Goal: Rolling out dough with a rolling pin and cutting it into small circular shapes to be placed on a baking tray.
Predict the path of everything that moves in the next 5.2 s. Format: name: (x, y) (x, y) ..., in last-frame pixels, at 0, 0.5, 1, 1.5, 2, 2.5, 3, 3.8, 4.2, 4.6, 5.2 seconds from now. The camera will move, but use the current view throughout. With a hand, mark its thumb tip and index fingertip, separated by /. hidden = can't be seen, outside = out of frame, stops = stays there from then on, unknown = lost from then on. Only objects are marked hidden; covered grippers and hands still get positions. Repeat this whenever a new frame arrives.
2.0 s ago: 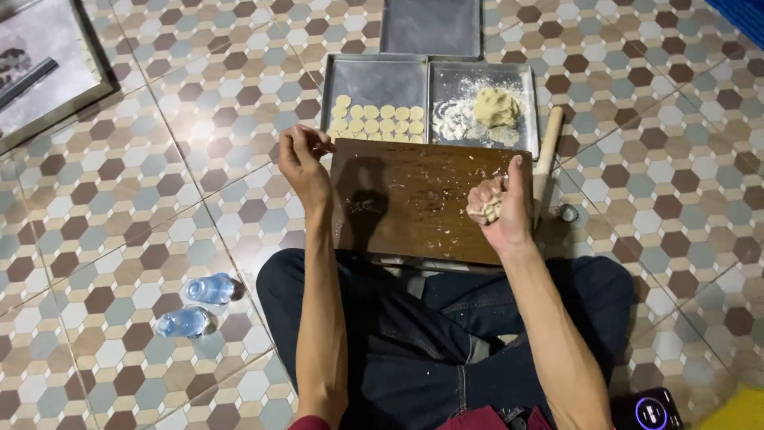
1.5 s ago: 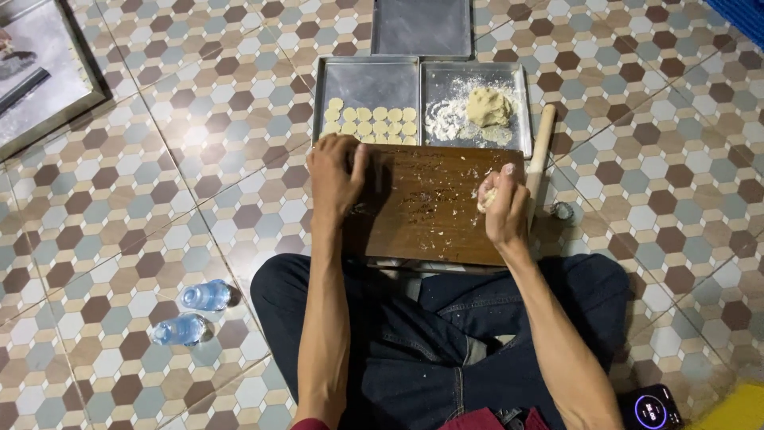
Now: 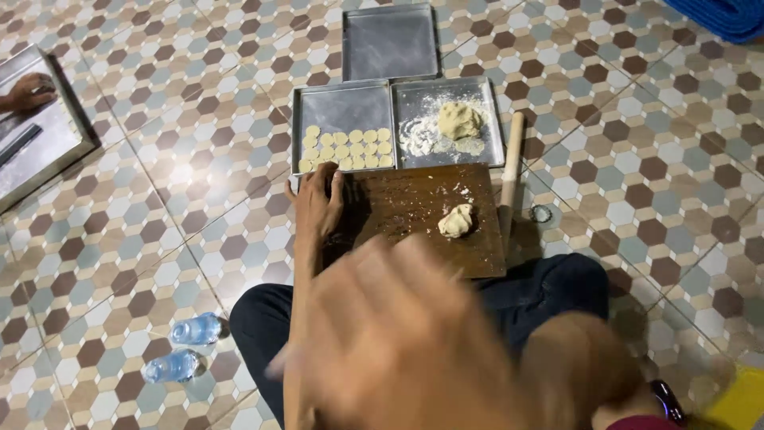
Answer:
left hand: (340, 174)/(337, 167) (346, 168)/(340, 175) (349, 175)/(336, 177) (354, 171)/(337, 172) (355, 169)/(340, 172) (352, 167)/(340, 171) (353, 167)/(341, 170) (340, 152)/(338, 161) (305, 145)/(323, 150) (301, 155)/(323, 160) (305, 155)/(324, 164)

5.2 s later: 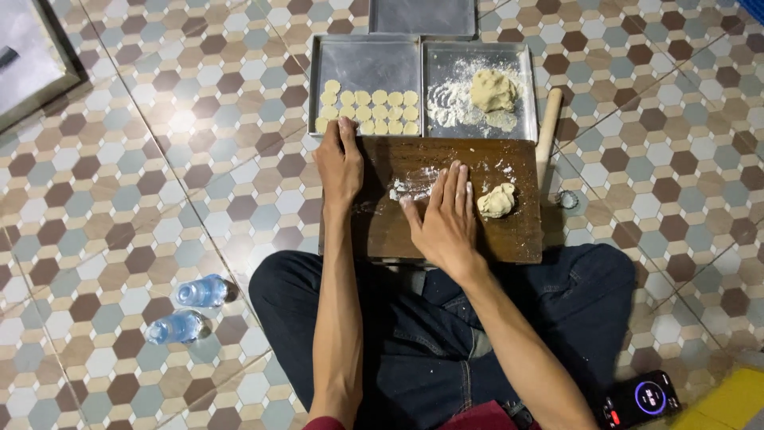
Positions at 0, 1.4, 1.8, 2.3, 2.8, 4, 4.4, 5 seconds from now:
left hand: (342, 119)/(357, 128) (343, 123)/(354, 129) (344, 124)/(354, 132) (358, 126)/(358, 131) (366, 119)/(364, 128) (362, 126)/(363, 134) stops
right hand: (406, 196)/(443, 173) (436, 193)/(425, 182) (426, 200)/(419, 192) (519, 108)/(517, 96) (491, 110)/(510, 82) (489, 116)/(484, 95) (491, 126)/(480, 100) (501, 118)/(497, 104)

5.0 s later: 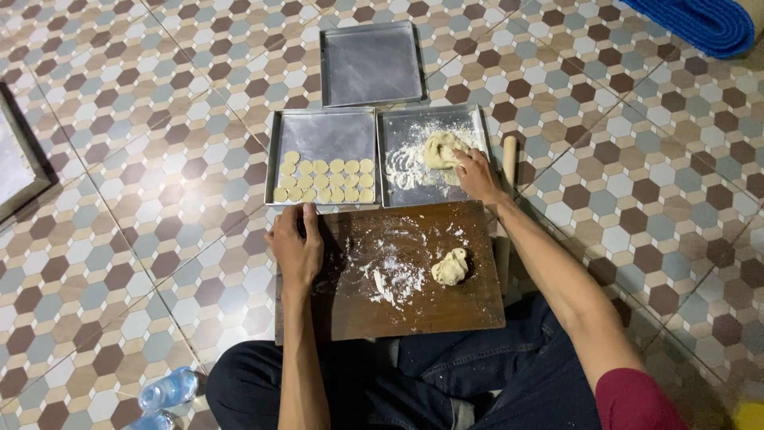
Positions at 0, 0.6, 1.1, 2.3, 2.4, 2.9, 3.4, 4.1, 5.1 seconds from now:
small lump of dough: (450, 268) (450, 268) (450, 268) (450, 268) (450, 268) (450, 268) (450, 268) hidden (349, 263)
small bit of dough: hidden hidden hidden hidden hidden (483, 146) (449, 254) hidden hidden
left hand: (304, 205)/(312, 209) (302, 204)/(310, 211) (303, 206)/(310, 209) (300, 200)/(307, 206) (303, 200)/(309, 206) (306, 200)/(308, 203) (406, 236)/(399, 220) (465, 287)/(460, 229) (373, 241)/(373, 268)
right hand: (458, 164)/(452, 151) (448, 159)/(456, 145) (448, 159)/(454, 150) (470, 176)/(452, 145) (466, 171)/(455, 136) (479, 149)/(490, 132) (439, 259)/(456, 247) (470, 266)/(462, 248) (406, 283)/(404, 279)

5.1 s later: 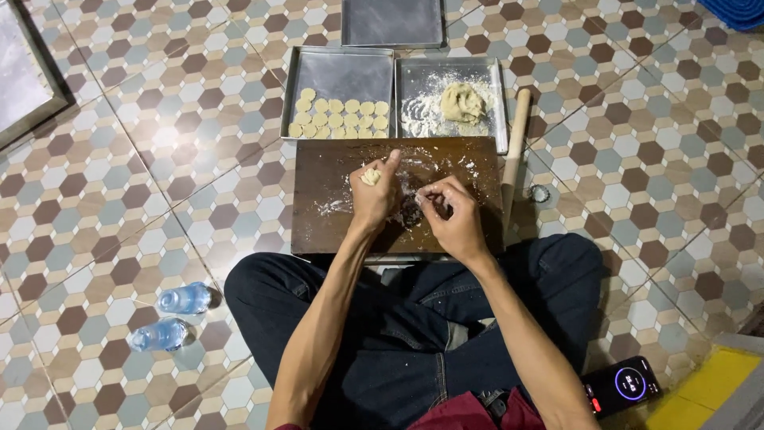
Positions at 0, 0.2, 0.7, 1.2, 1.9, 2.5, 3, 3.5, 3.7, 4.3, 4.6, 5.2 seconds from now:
small lump of dough: (371, 178) (367, 176) (438, 194) (452, 173) (444, 180) hidden hidden hidden hidden (394, 191) stops
left hand: (396, 156)/(393, 183) (384, 148)/(391, 184) (430, 206)/(423, 145) (353, 169)/(378, 142) (381, 163)/(398, 157) (373, 162)/(397, 186) (392, 162)/(387, 195) (404, 173)/(386, 184) (386, 162)/(386, 187) (370, 152)/(387, 174) stops
right hand: (421, 200)/(420, 196) (418, 197)/(416, 189) (463, 159)/(429, 162) (447, 158)/(441, 142) (446, 146)/(436, 179) (414, 159)/(386, 152) (475, 114)/(471, 115) (469, 116)/(476, 102) (453, 126)/(463, 102) (460, 120)/(458, 109) (462, 120)/(452, 110) (462, 122)/(452, 119)

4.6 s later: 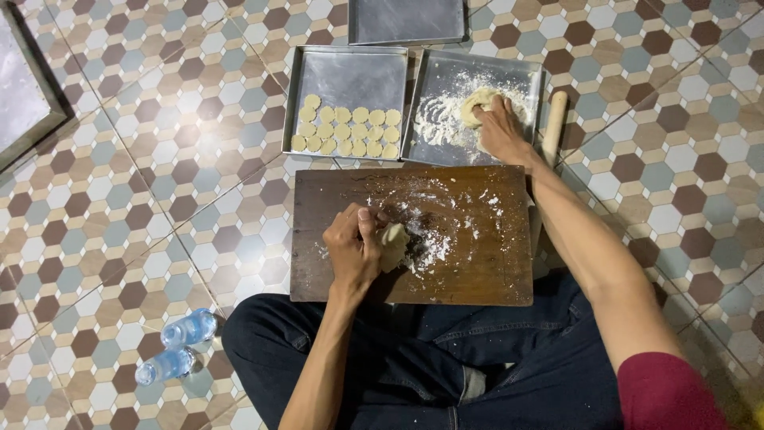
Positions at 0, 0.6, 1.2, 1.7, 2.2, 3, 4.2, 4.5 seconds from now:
small lump of dough: (393, 244) (393, 244) (393, 244) (393, 244) (393, 244) (389, 241) (412, 240) (399, 247)
large mound of dough: (482, 106) (481, 116) (487, 117) (490, 123) stops
small bit of dough: hidden hidden hidden hidden (462, 175) (408, 241) hidden hidden
left hand: (361, 209)/(385, 224) (363, 205)/(385, 222) (367, 204)/(385, 223) (365, 204)/(383, 221) (364, 204)/(391, 217) (417, 278)/(383, 219) (408, 245)/(415, 232) (411, 238)/(416, 228)
right hand: (484, 125)/(473, 112) (485, 128)/(474, 122) (507, 136)/(505, 124) (494, 126)/(513, 135) (452, 180)/(462, 169) (411, 244)/(415, 236) (411, 247)/(410, 228) (414, 239)/(413, 227)

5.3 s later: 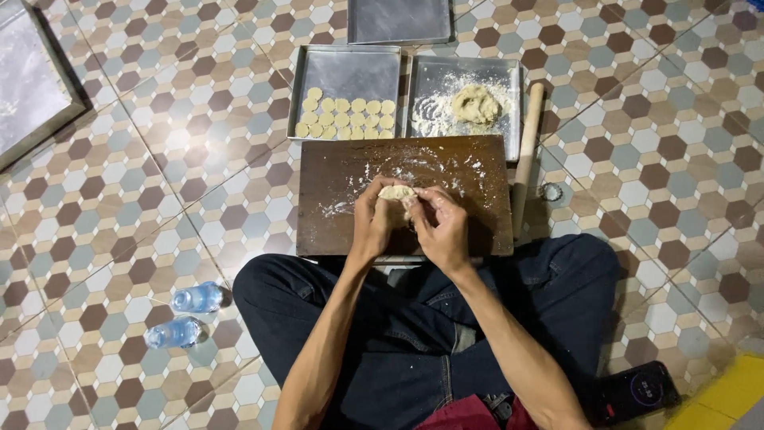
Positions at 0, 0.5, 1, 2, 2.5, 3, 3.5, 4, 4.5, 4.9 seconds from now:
small lump of dough: (395, 195) (369, 188) (350, 194) (457, 207) (437, 205) (411, 206) (423, 209) (429, 209) (428, 208) (412, 197)
wooden rolling pin: (526, 152) (526, 152) (526, 152) (526, 152) (526, 152) (526, 152) (526, 152) (526, 152) (526, 152) (561, 109)
left hand: (398, 203)/(410, 187) (392, 181)/(382, 164) (307, 174)/(348, 195) (371, 173)/(387, 170) (375, 172)/(387, 172) (372, 171)/(384, 173) (414, 197)/(414, 189) (431, 210)/(429, 173) (437, 221)/(423, 192) (428, 204)/(398, 171)
right hand: (407, 200)/(410, 197) (431, 195)/(415, 190) (418, 204)/(406, 198) (492, 166)/(439, 194) (443, 169)/(436, 204) (407, 208)/(407, 164) (456, 173)/(456, 174) (530, 210)/(529, 202) (539, 183)/(534, 188) (541, 164)/(548, 160)

